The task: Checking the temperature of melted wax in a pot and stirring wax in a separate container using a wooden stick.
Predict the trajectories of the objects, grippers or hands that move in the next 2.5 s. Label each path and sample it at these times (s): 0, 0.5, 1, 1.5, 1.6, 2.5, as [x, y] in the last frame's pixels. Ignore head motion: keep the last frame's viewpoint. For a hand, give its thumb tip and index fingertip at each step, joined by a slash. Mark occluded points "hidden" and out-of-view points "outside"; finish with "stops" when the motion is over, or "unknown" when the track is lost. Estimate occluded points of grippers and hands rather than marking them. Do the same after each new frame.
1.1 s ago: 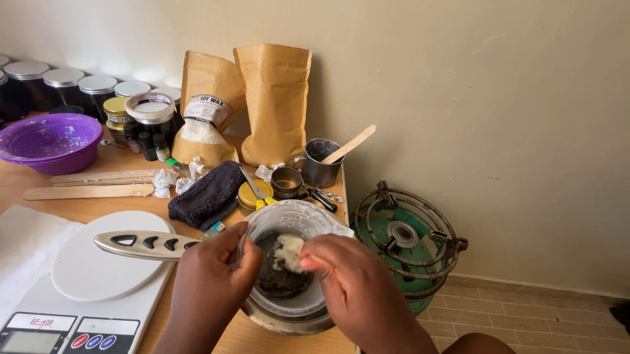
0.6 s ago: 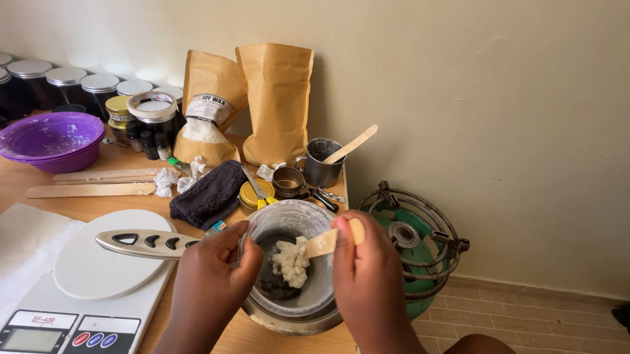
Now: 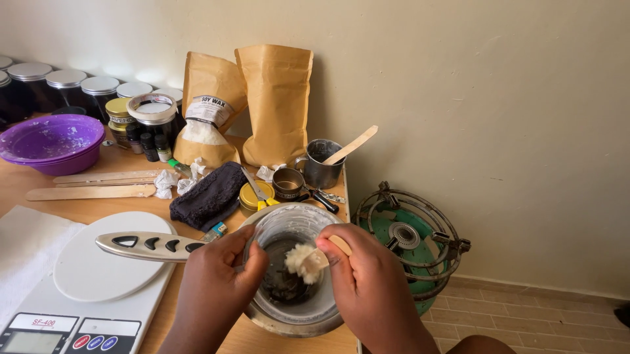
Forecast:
wooden stirring stick: [327, 252] [332, 250] [299, 256] [318, 252] [332, 242] [314, 264]
right hand: [327, 244]/[319, 241] [326, 246]/[321, 245] [309, 241]/[296, 249] [318, 248]/[308, 245] [346, 232]/[329, 233] [305, 249]/[304, 261]

